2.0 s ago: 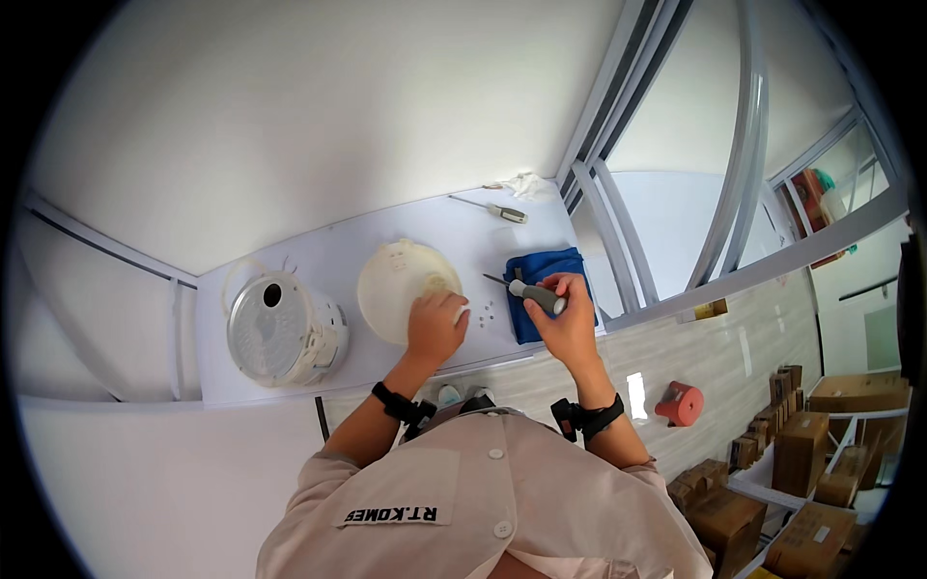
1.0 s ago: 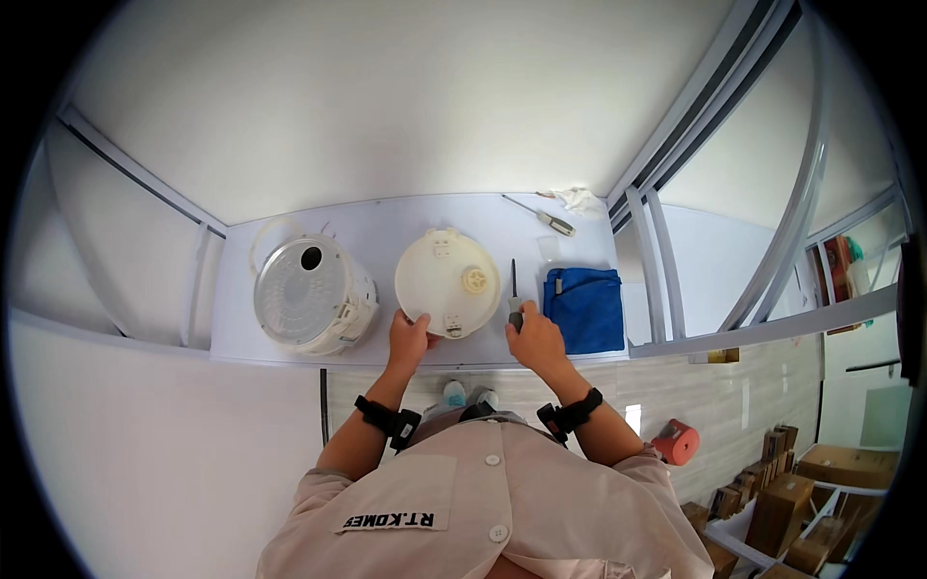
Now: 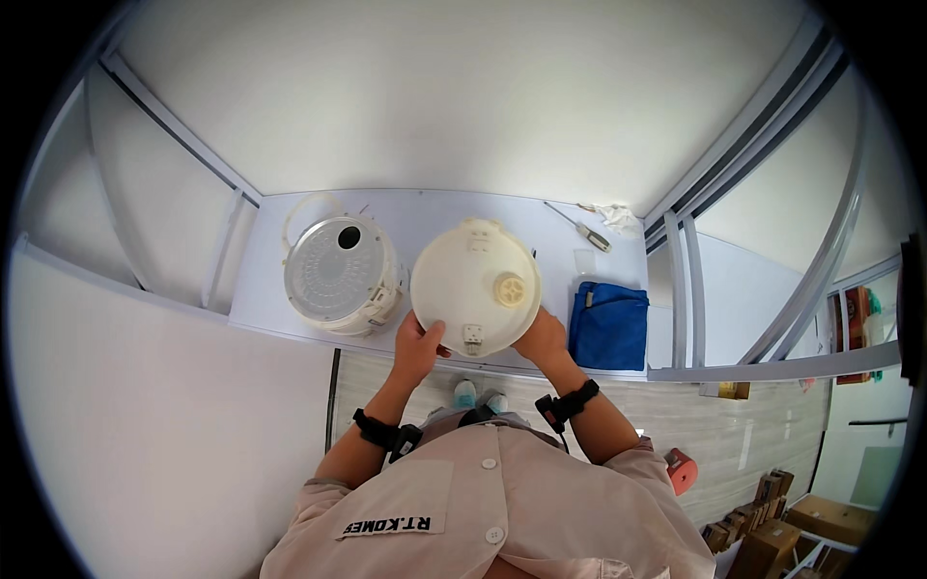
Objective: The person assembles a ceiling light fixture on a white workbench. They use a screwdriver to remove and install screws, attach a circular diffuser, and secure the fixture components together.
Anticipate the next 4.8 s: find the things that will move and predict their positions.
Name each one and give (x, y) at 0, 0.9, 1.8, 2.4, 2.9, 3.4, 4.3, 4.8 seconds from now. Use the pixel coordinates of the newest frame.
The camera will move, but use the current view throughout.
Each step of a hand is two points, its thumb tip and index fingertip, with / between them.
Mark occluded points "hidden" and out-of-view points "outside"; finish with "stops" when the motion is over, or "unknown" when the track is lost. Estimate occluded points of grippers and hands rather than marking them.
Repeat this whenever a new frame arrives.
round cream plastic lid: (475, 287) (489, 303) (411, 358) (397, 389) (416, 377) (457, 333) (457, 315) (454, 311)
small round cream valve cap: (510, 289) (529, 309) (468, 361) (447, 403) (538, 340) (534, 317) hidden hidden
left hand: (440, 321)/(440, 310) (456, 344)/(447, 312) (385, 425)/(388, 369) (371, 446)/(376, 397) (381, 433)/(391, 387) (428, 391)/(431, 345) (430, 373)/(433, 330) (425, 364)/(432, 316)
right hand: (506, 327)/(517, 309) (520, 327)/(539, 294) (460, 386)/(467, 352) (440, 429)/(447, 396) (526, 358)/(544, 334) (534, 331)/(538, 307) (501, 337)/(498, 299) (492, 336)/(492, 300)

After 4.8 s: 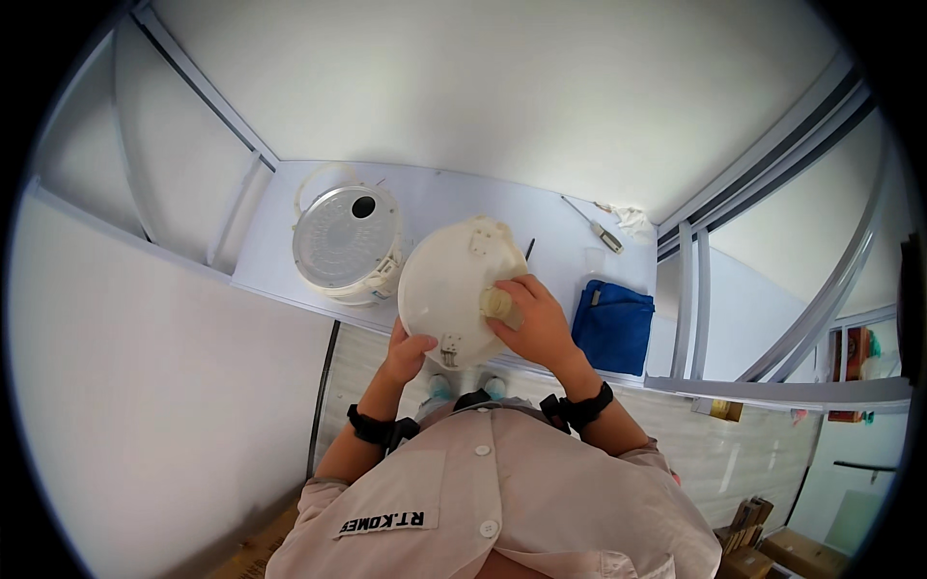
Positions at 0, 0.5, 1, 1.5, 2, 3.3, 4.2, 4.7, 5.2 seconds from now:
round cream plastic lid: (459, 292) (452, 286) (457, 288) (458, 274) (506, 270) (492, 247) (477, 248) (471, 252) (465, 253)
curved white plastic handle: hidden hidden hidden hidden hidden (485, 280) (473, 289) (472, 296) (498, 322)
left hand: (423, 343)/(436, 296) (408, 332)/(422, 293) (415, 333)/(424, 290) (412, 318)/(426, 277) (461, 295)/(461, 266) (480, 314)/(483, 292) (466, 314)/(465, 290) (450, 317)/(448, 282) (456, 320)/(446, 281)
right hand: (494, 321)/(498, 286) (534, 296)/(561, 268) (530, 304)/(545, 283) (545, 291)/(556, 280) (554, 282)/(569, 260) (463, 296)/(491, 266) (446, 319)/(471, 278) (494, 301)/(503, 265) (497, 285)/(511, 273)

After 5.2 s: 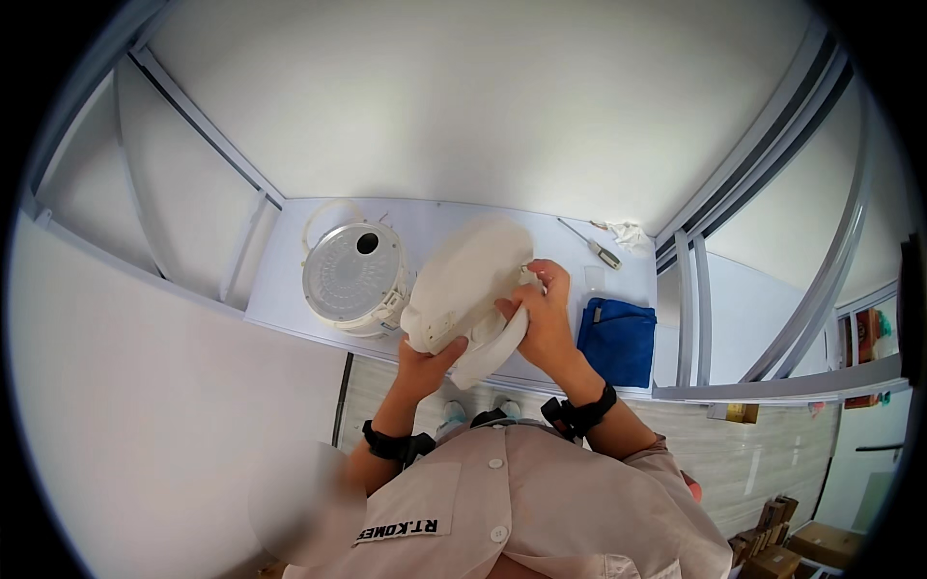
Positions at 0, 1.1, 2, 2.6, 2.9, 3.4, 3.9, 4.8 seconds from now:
round cream plastic lid: (466, 281) (488, 301) (479, 306) (477, 310) (476, 310) (472, 319) (466, 295) (478, 300)
large gray-handled screwdriver: (532, 280) (532, 280) (532, 280) (532, 280) (532, 280) (510, 280) (496, 256) (544, 255)
curved white plastic handle: (495, 345) (578, 263) (560, 293) stops
left hand: (462, 346)/(450, 309) (465, 340)/(494, 319) (458, 343)/(482, 323) (455, 346)/(480, 328) (452, 346)/(478, 328) (444, 360)/(469, 341) (456, 338)/(454, 318) (468, 328)/(461, 345)
right hand: (498, 310)/(510, 297) (562, 299)/(568, 281) (553, 322)/(567, 296) (543, 326)/(559, 286) (537, 317)/(556, 281) (496, 328)/(501, 318) (531, 304)/(531, 283) (529, 320)/(523, 300)

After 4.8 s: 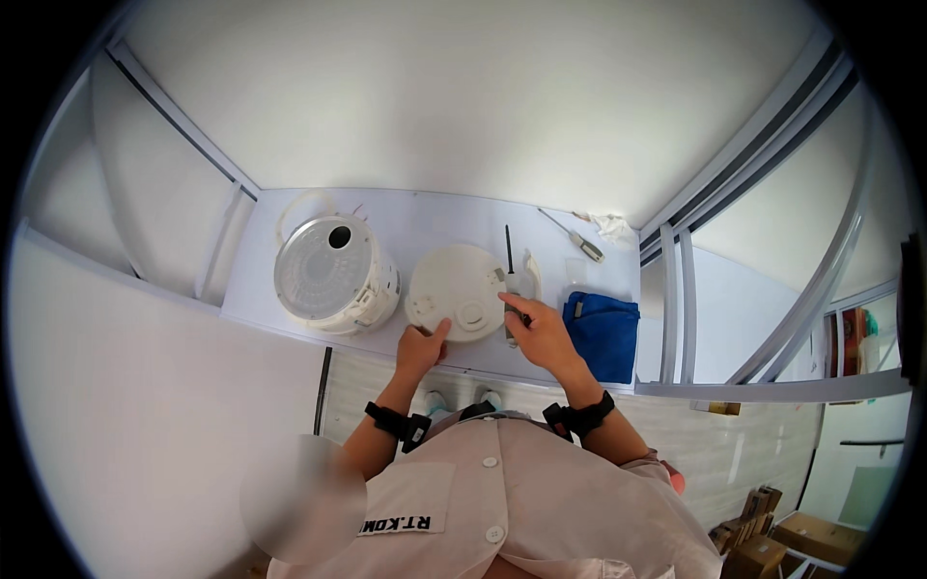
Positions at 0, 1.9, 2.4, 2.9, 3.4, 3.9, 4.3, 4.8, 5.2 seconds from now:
large gray-handled screwdriver: (513, 287) (465, 273) (404, 291) (383, 296) (380, 282) (385, 287) (380, 298) (407, 266) (390, 265)
white rice cooker body: (338, 276) (331, 274) (336, 271) (333, 271) (330, 272) (324, 271) (318, 273) (303, 278) (323, 280)
round embossed metal inner lid: (324, 268) (324, 266) (335, 266) (336, 266) (337, 267) (336, 267) (333, 269) (323, 272) (347, 272)
left hand: (447, 322)/(439, 339) (379, 312)/(375, 309) (365, 303)/(362, 290) (372, 308)/(373, 290) (370, 309)/(374, 290) (364, 308)/(366, 292) (360, 308)/(355, 299) (334, 309)/(330, 301) (314, 270)/(306, 243)
right hand: (508, 316)/(502, 295) (473, 308)/(452, 284) (383, 307)/(422, 271) (364, 305)/(403, 279) (359, 286)/(400, 267) (361, 289)/(406, 272) (356, 305)/(404, 284) (380, 271)/(400, 268) (379, 277)/(394, 272)

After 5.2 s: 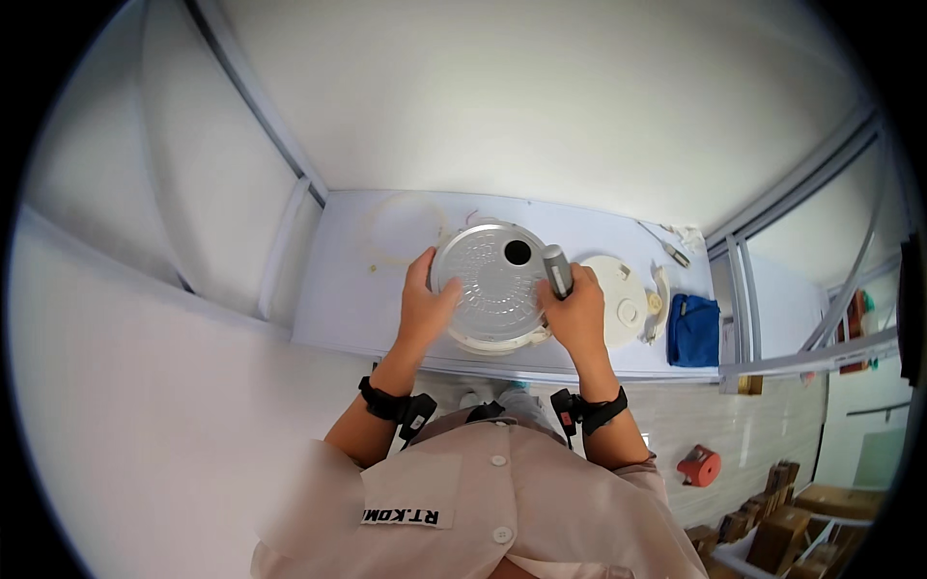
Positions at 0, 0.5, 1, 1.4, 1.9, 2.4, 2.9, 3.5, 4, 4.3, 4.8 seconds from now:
large gray-handled screwdriver: (558, 274) (571, 270) (599, 285) (607, 345) (660, 348) (620, 328) (572, 317) (563, 318) (556, 320) (562, 307) (571, 305)
white rice cooker body: (492, 291) (492, 292) (486, 281) (486, 281) (486, 281) (486, 281) (486, 281) (490, 288) (494, 285) (498, 278) (500, 274)
round embossed metal inner lid: (491, 282) (496, 280) (515, 271) (582, 305) (606, 334) (588, 308) (496, 271) (494, 278) (494, 279) (493, 272) (493, 271)
left hand: (450, 281)/(429, 250) (447, 272)/(431, 242) (488, 324)/(441, 228) (523, 384)/(555, 334) (522, 391)/(559, 367) (518, 383)/(546, 348) (457, 303)/(451, 274) (450, 306)/(424, 274) (473, 320)/(477, 308) (504, 330)/(501, 322) (508, 328)/(499, 321)
right hand: (545, 285)/(560, 281) (553, 280)/(563, 279) (571, 288)/(582, 281) (569, 326)/(588, 324) (610, 337)/(629, 314) (576, 323)/(592, 301) (548, 320)/(554, 299) (546, 322)/(547, 303) (545, 326)/(545, 299) (549, 309)/(561, 282) (518, 316)/(601, 245)

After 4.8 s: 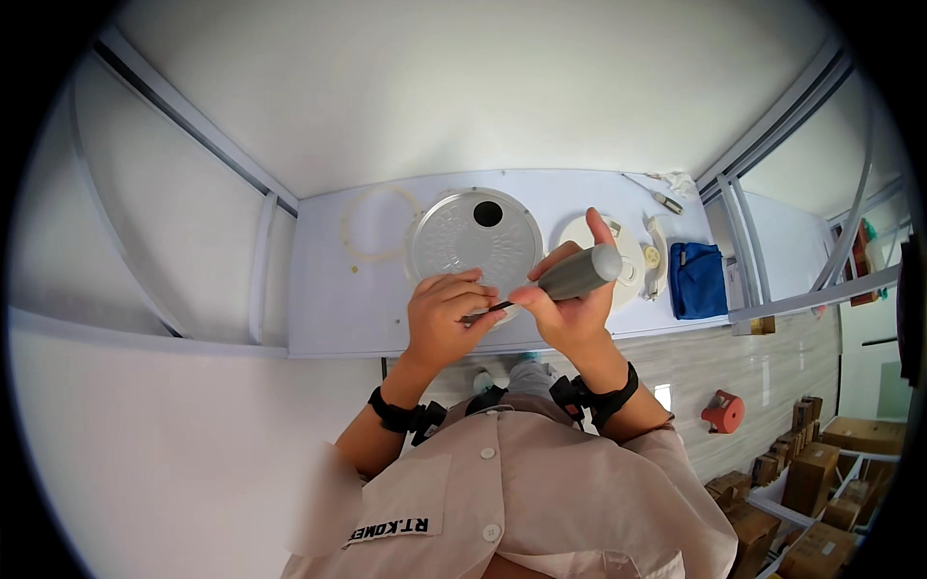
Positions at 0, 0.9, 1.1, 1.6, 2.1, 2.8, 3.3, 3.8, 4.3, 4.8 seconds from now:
large gray-handled screwdriver: (558, 281) (538, 271) (515, 267) (548, 265) (541, 258) (513, 272) (509, 264) (489, 294) (496, 288) (497, 279)
right hand: (500, 301)/(581, 209) (493, 295)/(532, 191) (498, 292)/(531, 203) (531, 280)/(584, 207) (519, 276)/(567, 201) (486, 299)/(508, 221) (492, 295)/(495, 235) (483, 316)/(470, 284) (481, 313)/(482, 256) (502, 296)/(476, 262)

